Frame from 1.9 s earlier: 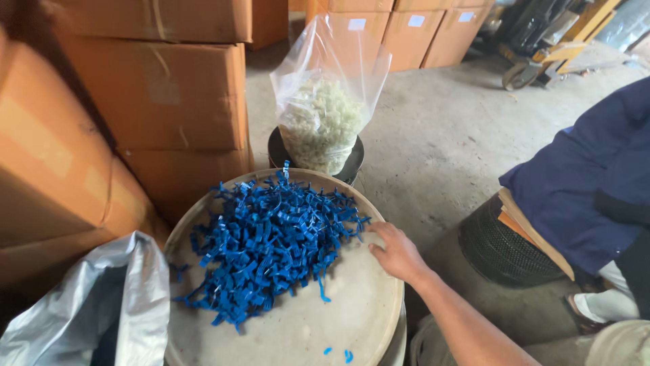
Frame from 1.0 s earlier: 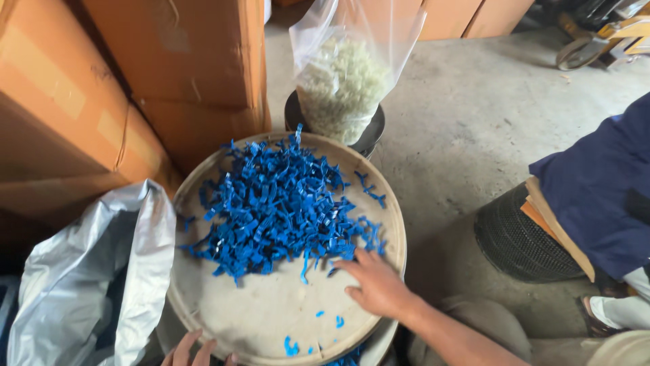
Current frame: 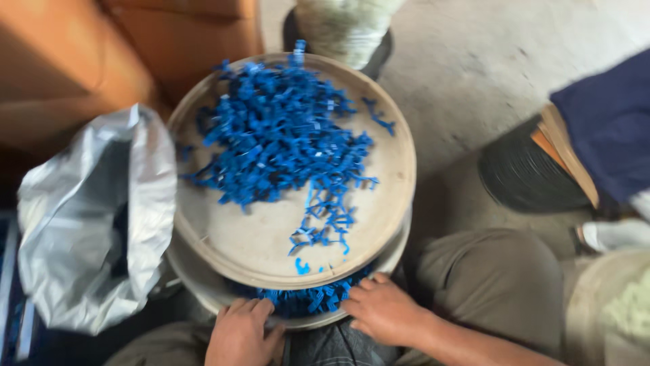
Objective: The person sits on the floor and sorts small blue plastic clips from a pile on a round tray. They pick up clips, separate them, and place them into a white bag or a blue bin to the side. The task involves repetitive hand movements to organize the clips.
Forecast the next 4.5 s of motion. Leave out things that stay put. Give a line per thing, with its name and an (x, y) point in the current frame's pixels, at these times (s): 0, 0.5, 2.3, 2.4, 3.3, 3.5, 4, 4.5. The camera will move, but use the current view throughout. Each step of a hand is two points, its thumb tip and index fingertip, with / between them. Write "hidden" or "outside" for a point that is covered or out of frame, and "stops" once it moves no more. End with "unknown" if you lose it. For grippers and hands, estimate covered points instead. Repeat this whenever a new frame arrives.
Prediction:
round beige tray: (289, 171) (289, 171) (289, 171) (289, 171) (289, 171) (280, 205) (301, 193) (280, 193)
wide beige basin of blue clips: (295, 303) (287, 304) hidden (305, 321) stops
right hand: (355, 329)/(349, 311) (350, 289)/(350, 290) (335, 242)/(338, 239) (339, 278)/(341, 273) (360, 265)/(338, 228) (364, 293)/(343, 257) (386, 206)/(394, 177) (325, 264)/(323, 237)

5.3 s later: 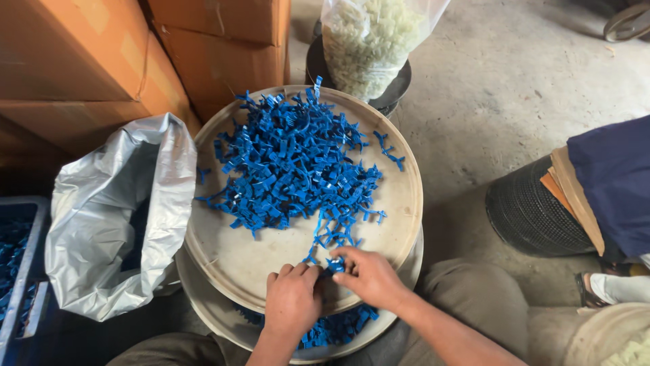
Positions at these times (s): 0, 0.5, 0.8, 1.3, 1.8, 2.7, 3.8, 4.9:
handful of blue plastic clips: (333, 266) (324, 284) (318, 282) (326, 289) (329, 292) hidden (291, 301) (287, 302)
left hand: (315, 289)/(316, 275) (331, 300)/(326, 287) (326, 288)/(317, 270) (315, 283)/(313, 280) (311, 295)/(314, 296) (295, 273)/(295, 270) (291, 289)/(292, 285) (290, 300)/(293, 289)
right hand: (339, 278)/(336, 260) (331, 287)/(330, 277) (334, 291)/(328, 276) (319, 296)/(325, 286) (327, 301)/(330, 289) (335, 225)/(344, 188) (332, 247)/(335, 237) (337, 273)/(342, 260)

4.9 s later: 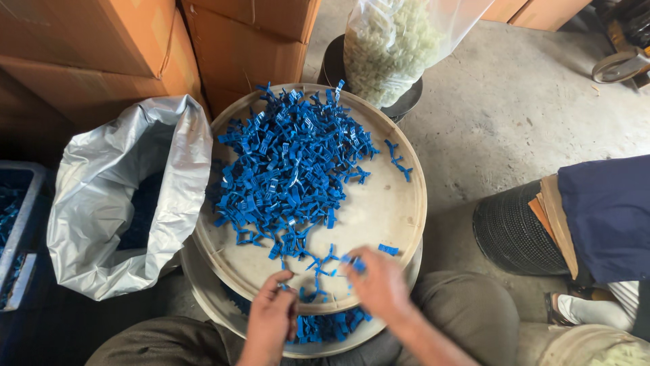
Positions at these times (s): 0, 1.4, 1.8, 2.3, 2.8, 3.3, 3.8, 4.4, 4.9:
handful of blue plastic clips: (286, 295) (298, 288) (287, 292) (275, 296) (281, 317) (322, 283) (314, 317) (279, 318) (312, 293)
left hand: (290, 293)/(293, 282) (323, 282)/(318, 280) (311, 280)/(313, 294) (274, 278)/(281, 285) (291, 292)/(288, 289) (325, 293)/(321, 283) (315, 296)/(318, 307) (279, 294)/(286, 294) (319, 283)/(319, 289)
right hand: (343, 271)/(349, 258) (339, 282)/(333, 272) (339, 267)/(336, 262) (345, 271)/(349, 253) (305, 246)/(312, 247) (334, 264)/(329, 271) (331, 260)/(340, 268) (322, 257)/(315, 250) (328, 299)/(332, 292)

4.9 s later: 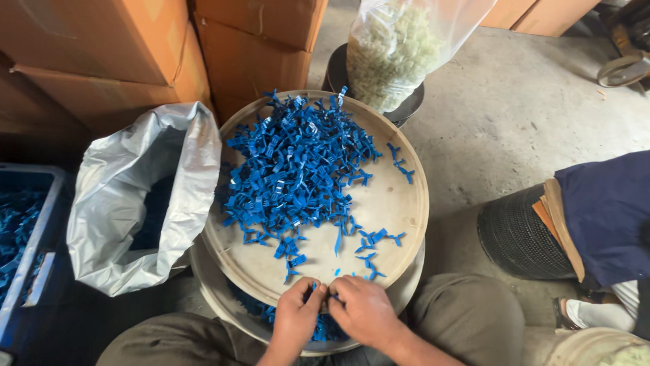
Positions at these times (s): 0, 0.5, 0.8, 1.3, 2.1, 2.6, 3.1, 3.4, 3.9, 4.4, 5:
handful of blue plastic clips: (317, 295) (280, 303) (289, 315) (316, 305) (321, 294) (307, 291) (318, 285) (320, 288) (314, 290) (298, 320) (282, 329)
left hand: (323, 285)/(323, 291) (282, 285)/(286, 281) (284, 281)/(296, 289) (327, 274)/(325, 291) (332, 279)/(329, 287) (316, 269)/(321, 265) (324, 255)/(325, 260) (322, 262)/(325, 269) (320, 266)/(321, 258) (312, 293)/(310, 301) (279, 301)/(289, 311)
right hand: (331, 300)/(335, 292) (364, 252)/(372, 240) (348, 242)/(354, 241) (355, 274)/(360, 274) (346, 277)/(354, 277) (358, 259)/(360, 261) (345, 275)/(348, 268) (335, 278)/(337, 271) (340, 278)/(339, 274) (372, 256)/(375, 236) (378, 256)/(388, 253)

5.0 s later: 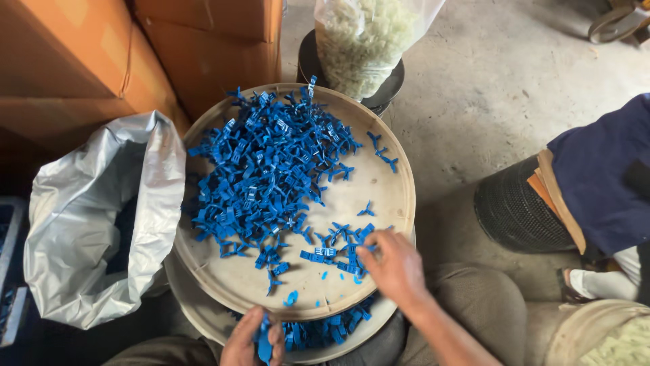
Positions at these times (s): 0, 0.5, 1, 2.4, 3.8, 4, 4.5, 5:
handful of blue plastic clips: (265, 339) (132, 292) hidden hidden hidden hidden hidden hidden
strip of joined blue clips: (327, 258) (318, 261) (300, 298) (291, 280) hidden hidden (297, 285) (285, 323)
left hand: (259, 310)/(271, 319) (110, 272)/(117, 270) (278, 306)/(259, 272) (295, 272)/(297, 267) (297, 276)/(301, 267) (284, 277)/(280, 271) (293, 281)/(290, 276) (285, 300)/(293, 310)
right hand: (354, 252)/(365, 248) (331, 272)/(333, 257) (325, 301)/(321, 285) (313, 243)/(317, 238) (326, 266)/(330, 254) (324, 271)/(328, 261) (336, 253)/(339, 243) (328, 270)/(326, 257)

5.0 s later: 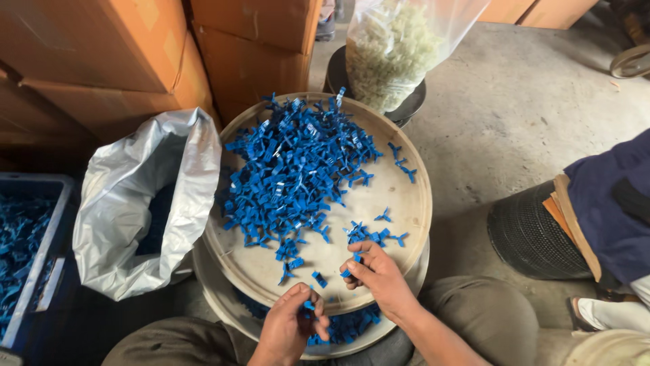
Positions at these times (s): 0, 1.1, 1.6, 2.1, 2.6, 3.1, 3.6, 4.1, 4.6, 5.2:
strip of joined blue clips: (308, 308) (287, 320) (265, 306) (281, 304) (301, 319) (313, 293) (300, 324) (277, 313) (275, 311) hidden
left hand: (307, 289)/(313, 300) (290, 292)/(293, 287) (263, 284)/(265, 275) (277, 288)/(279, 276) (304, 289)/(309, 280) (318, 305)/(316, 309) (308, 297)/(310, 306) (277, 288)/(281, 288) (273, 283)/(276, 285) (274, 292)/(282, 291)
right hand: (350, 265)/(348, 253) (336, 263)/(337, 258) (294, 286)/(292, 272) (369, 258)/(362, 250) (345, 276)/(343, 268) (327, 297)/(324, 289) (344, 260)/(349, 250) (325, 247)/(320, 225) (349, 261)/(339, 242) (297, 292)/(291, 275)

